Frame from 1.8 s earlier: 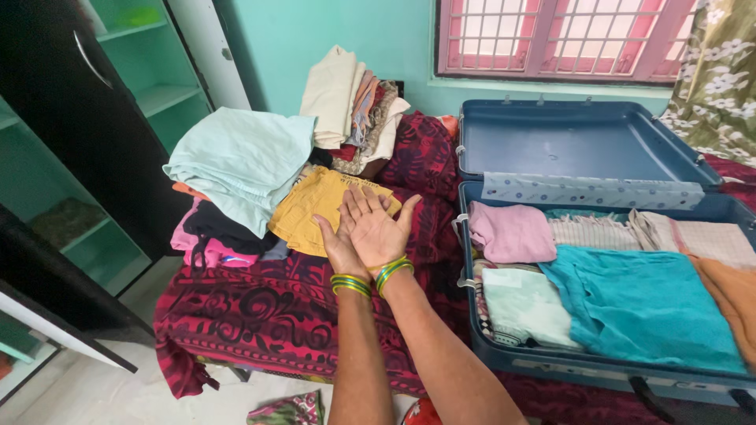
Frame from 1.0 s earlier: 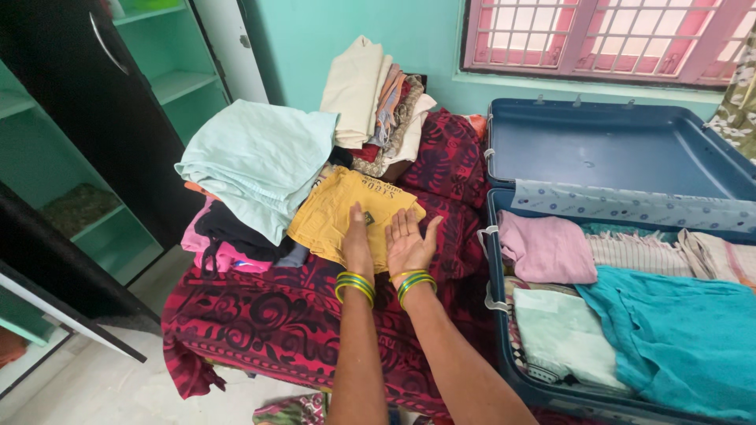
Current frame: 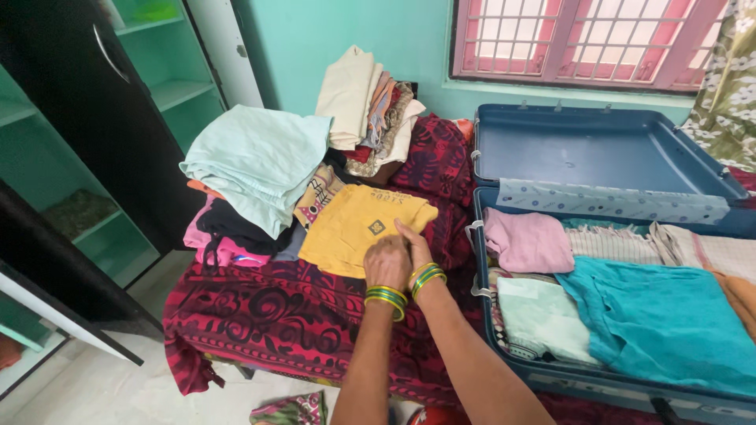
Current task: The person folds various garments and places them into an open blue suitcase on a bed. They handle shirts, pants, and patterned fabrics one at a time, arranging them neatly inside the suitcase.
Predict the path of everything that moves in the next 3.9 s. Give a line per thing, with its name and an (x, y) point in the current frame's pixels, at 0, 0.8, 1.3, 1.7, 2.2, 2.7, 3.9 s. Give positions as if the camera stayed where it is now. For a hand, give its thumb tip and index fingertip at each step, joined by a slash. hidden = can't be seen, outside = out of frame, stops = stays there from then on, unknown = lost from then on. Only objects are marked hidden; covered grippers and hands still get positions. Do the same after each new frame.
folded yellow printed garment: (365, 230) (414, 253) (433, 266) (489, 259) (645, 251) outside (718, 239)
left hand: (401, 244)/(398, 246) (374, 249)/(346, 242) (396, 257)/(377, 246) (447, 254)/(424, 216) (572, 248)/(555, 203) (695, 231)/(685, 186) (674, 241)/(658, 210)
right hand: (398, 222)/(391, 234) (433, 251)/(431, 228) (455, 259)/(443, 240) (503, 252)/(494, 227) (661, 247)/(647, 225) outside (708, 250)/(705, 240)

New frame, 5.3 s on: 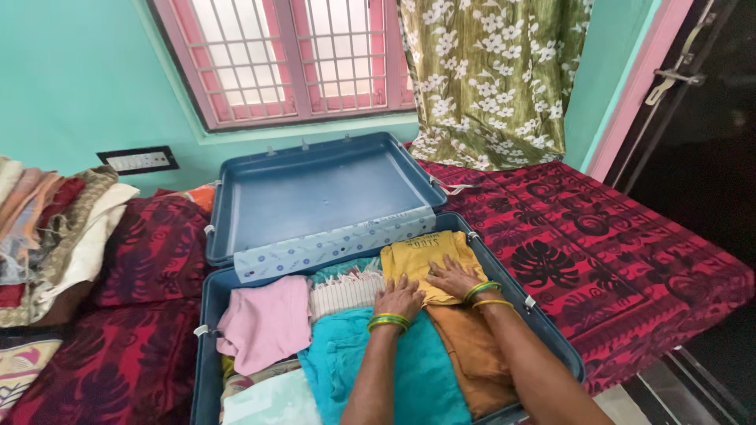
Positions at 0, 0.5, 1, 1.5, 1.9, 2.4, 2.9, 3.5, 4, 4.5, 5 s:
pink, cream and black patterned garment: (24, 366) (24, 366) (24, 366) (24, 366) (24, 366) (24, 366) (24, 366) (27, 375) (79, 375) (117, 369) (138, 375)
left hand: (422, 294)/(415, 280) (404, 304)/(394, 294) (360, 318)/(350, 300) (292, 346)/(287, 326) (202, 376)/(203, 350) outside/(57, 400) outside outside outside outside outside
right hand: (437, 288)/(428, 280) (438, 295)/(426, 286) (415, 312)/(395, 297) (324, 353)/(315, 339) (239, 385)/(223, 375) (118, 407)/(101, 400) outside/(27, 424) outside/(39, 421) outside/(62, 419) outside outside

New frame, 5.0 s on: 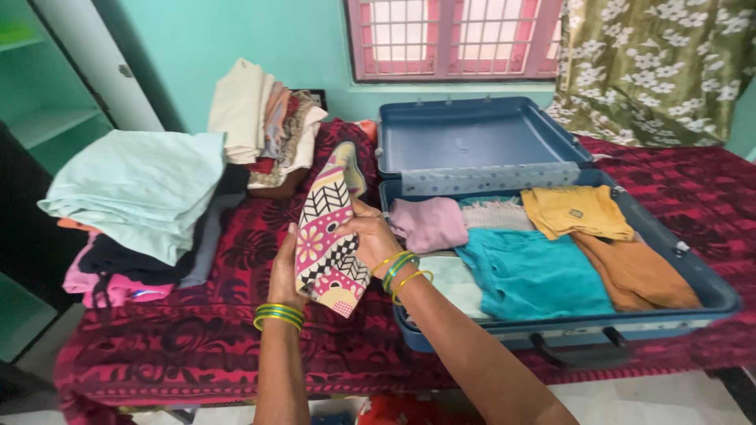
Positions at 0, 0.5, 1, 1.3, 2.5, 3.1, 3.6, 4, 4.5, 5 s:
pink, cream and black patterned garment: (332, 231) (370, 227) (391, 245) (408, 233) (442, 246) (440, 226) (440, 191) (429, 209) (426, 221) (421, 216)
left hand: (292, 228)/(317, 227) (315, 230)/(329, 213) (366, 233)/(336, 187) (383, 229)/(359, 188) (405, 226)/(412, 202) (411, 192)/(411, 171) (420, 176)/(398, 142) (411, 202)/(401, 172) (404, 213)/(393, 192) (417, 239)/(413, 217)
right hand: (341, 230)/(327, 201) (390, 231)/(378, 192) (440, 234)/(414, 240) (453, 232)/(446, 210) (479, 231)/(467, 206) (481, 177)/(463, 172) (465, 184)/(472, 146) (448, 204)/(449, 172) (438, 218)/(441, 195) (423, 247)/(420, 219)

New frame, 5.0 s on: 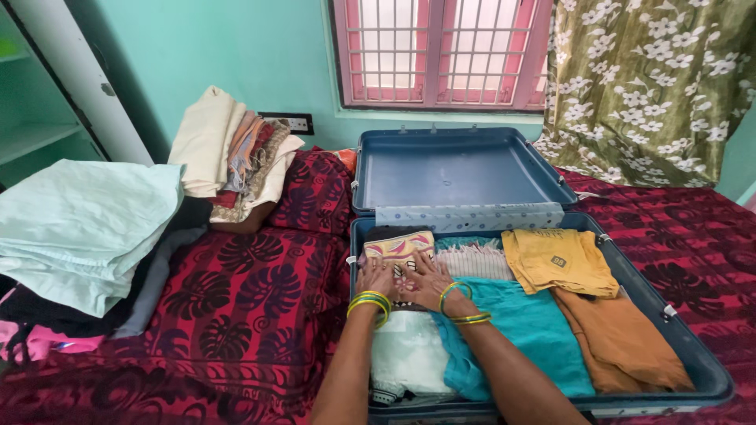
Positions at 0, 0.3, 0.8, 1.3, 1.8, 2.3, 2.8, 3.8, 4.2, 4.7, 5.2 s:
folded pale mint garment: (83, 228) (83, 228) (83, 228) (83, 228) (83, 228) (83, 228) (83, 228) (83, 228) (79, 218) (73, 231) (144, 242)
folded coral orange garment: outside outside outside outside outside outside outside hidden hidden outside (17, 252)
stack of pink, black, grey and checked clothes: (77, 321) (77, 321) (77, 321) (77, 321) (77, 321) (77, 321) (77, 321) (77, 321) (70, 307) (56, 314) (48, 348)
left hand: (395, 285)/(392, 259) (400, 293)/(394, 265) (403, 291)/(390, 264) (396, 250)/(388, 238) (305, 254)/(321, 234) (180, 294)/(214, 257) (106, 307)/(139, 272) (58, 263)/outside (108, 236)/(73, 210) (84, 254)/(38, 219) (156, 270)/(120, 226)
right hand: (399, 296)/(398, 263) (402, 301)/(402, 266) (402, 300)/(406, 264) (437, 243)/(413, 246) (434, 262)/(373, 248) (346, 271)/(278, 258) (266, 263)/(204, 262) (151, 247)/(153, 253) (123, 239)/(177, 228) (134, 261)/(166, 229) (213, 262)/(229, 228)

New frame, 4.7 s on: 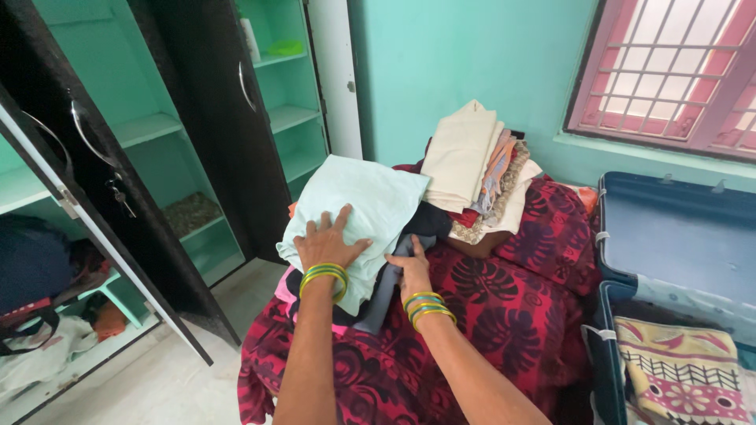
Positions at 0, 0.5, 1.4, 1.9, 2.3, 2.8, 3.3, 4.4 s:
folded pale mint garment: (354, 218) (412, 249) (523, 307) (556, 301) (644, 275) (657, 372) (657, 368) (655, 365)
folded coral orange garment: (293, 210) (345, 235) (434, 269) (494, 292) (556, 329) (579, 345) (559, 328) (572, 336)
stack of pink, black, grey and checked clothes: (354, 295) (398, 350) outside stops
left hand: (370, 246)/(347, 206) (434, 286)/(417, 236) (492, 293)/(465, 263) (540, 312)/(530, 290) (679, 374)/(675, 339) (587, 297)/(557, 271) (503, 298)/(477, 279) (501, 292)/(500, 279)
right hand: (388, 258)/(410, 235) (461, 287)/(476, 255) (575, 335)/(583, 298) (592, 321)/(567, 297) (658, 319)/(613, 310) (722, 342)/(639, 313) (702, 335)/(636, 308) (687, 341)/(633, 318)

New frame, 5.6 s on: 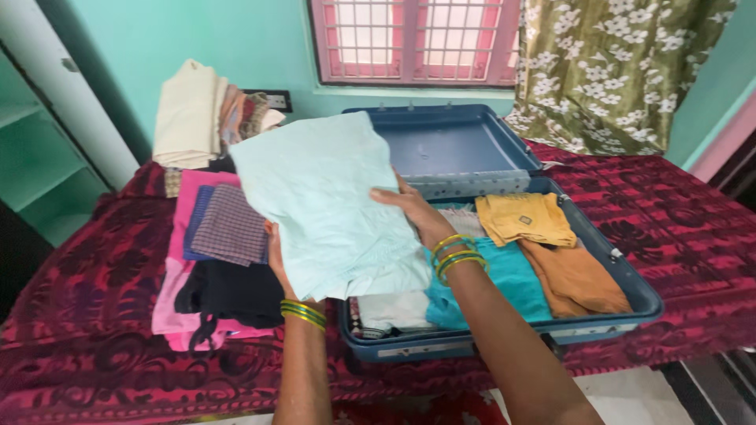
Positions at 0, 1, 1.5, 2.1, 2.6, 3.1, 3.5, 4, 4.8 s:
folded pale mint garment: (331, 207) (390, 229) (391, 229) (394, 236) (394, 240) (391, 251) (390, 249) stops
left hand: (277, 231)/(294, 208) (363, 231)/(349, 208) (373, 211)/(365, 187) (398, 224)/(378, 209) (400, 225)/(381, 209) (397, 230)/(382, 213) (396, 232)/(379, 213) (402, 257)/(378, 227) (318, 244)/(309, 230)
right hand: (376, 196)/(377, 174) (409, 222)/(409, 213) (408, 225)/(410, 212) (415, 233)/(434, 201) (386, 217)/(381, 202) (392, 224)/(387, 216) (395, 225)/(396, 209) (406, 272)/(416, 231) (398, 259)/(399, 234)

